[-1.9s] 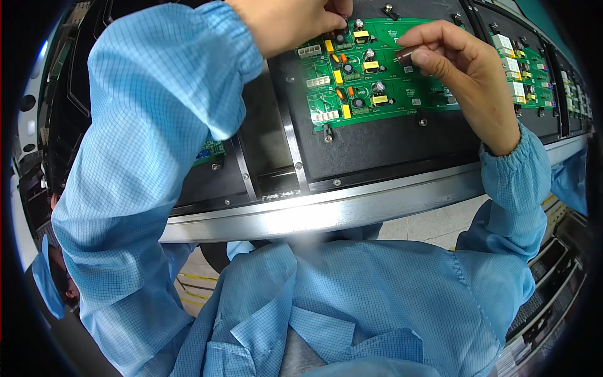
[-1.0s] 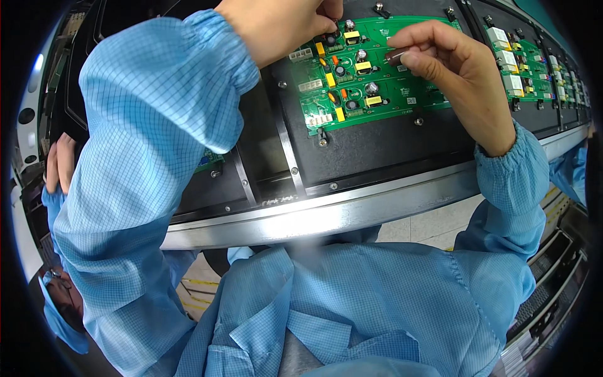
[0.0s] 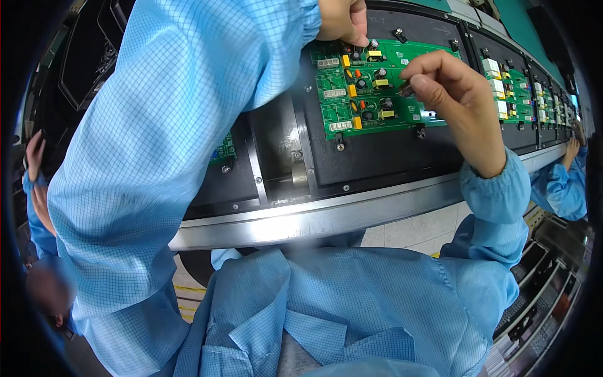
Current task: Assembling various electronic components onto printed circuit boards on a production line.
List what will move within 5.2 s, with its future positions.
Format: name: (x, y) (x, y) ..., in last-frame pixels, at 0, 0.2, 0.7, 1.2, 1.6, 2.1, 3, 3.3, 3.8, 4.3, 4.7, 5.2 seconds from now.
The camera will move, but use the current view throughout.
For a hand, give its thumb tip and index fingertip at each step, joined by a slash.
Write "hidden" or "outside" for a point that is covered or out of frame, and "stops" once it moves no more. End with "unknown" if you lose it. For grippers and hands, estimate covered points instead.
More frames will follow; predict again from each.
dark brown cylindrical capacitor: (408, 89) (404, 78) (383, 66) (371, 70) (366, 74) (366, 71) (366, 71) (360, 78) (364, 73) (371, 66) stops
dark brown cylindrical capacitor: hidden hidden hidden hidden hidden hidden (252, 106) (259, 117) (295, 140) (384, 101) (380, 99) (384, 93)
left hand: (362, 43)/(353, 39) (367, 49)/(356, 44) outside outside (169, 18)/(180, 7) (170, 14)/outside (254, 114)/(262, 79) (246, 100)/(258, 88) (282, 137)/(295, 96) (283, 42)/(284, 5) unknown
right hand: (410, 85)/(405, 75) (406, 83)/(398, 72) (389, 71)/(386, 56) (371, 75)/(379, 66) (372, 83)/(377, 72) (371, 74)/(372, 63) (376, 75)/(382, 61) (368, 79)/(372, 68) (322, 142)/(304, 101) (391, 111)/(384, 93) (395, 104)/(386, 89) (400, 94)/(390, 81)

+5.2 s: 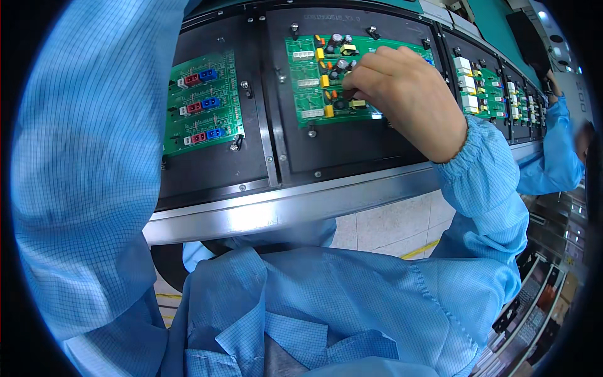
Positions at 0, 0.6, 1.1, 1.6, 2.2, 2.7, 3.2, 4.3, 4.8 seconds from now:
dark brown cylindrical capacitor: (350, 93) (361, 87) (380, 86) (362, 91) (353, 86) (342, 88) (331, 91) (326, 111) (326, 111)
white rectangular relay: hidden hidden hidden hidden hidden hidden hidden outside (281, 52)
left hand: outside (288, 108)/(305, 90) (214, 336)/(207, 322) unknown
right hand: (363, 95)/(354, 84) (374, 90)/(364, 78) (387, 90)/(379, 78) (369, 93)/(358, 84) (359, 86)/(350, 78) (356, 84)/(348, 74) (336, 87)/(330, 77) outside outside

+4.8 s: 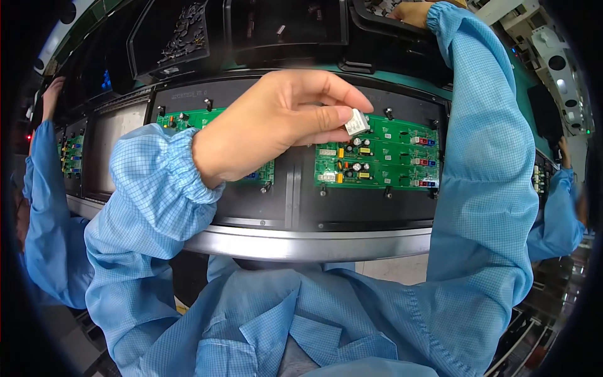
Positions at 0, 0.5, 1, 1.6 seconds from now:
white rectangular relay: (356, 122) (343, 114) (329, 112) (343, 119)
left hand: (355, 112)/(367, 100) (344, 122)/(351, 107) (326, 121)/(329, 105) (335, 130)/(344, 109)
right hand: (405, 33)/(401, 28) (407, 30)/(408, 29) (438, 19)/(441, 22) (415, 141)/(410, 119)

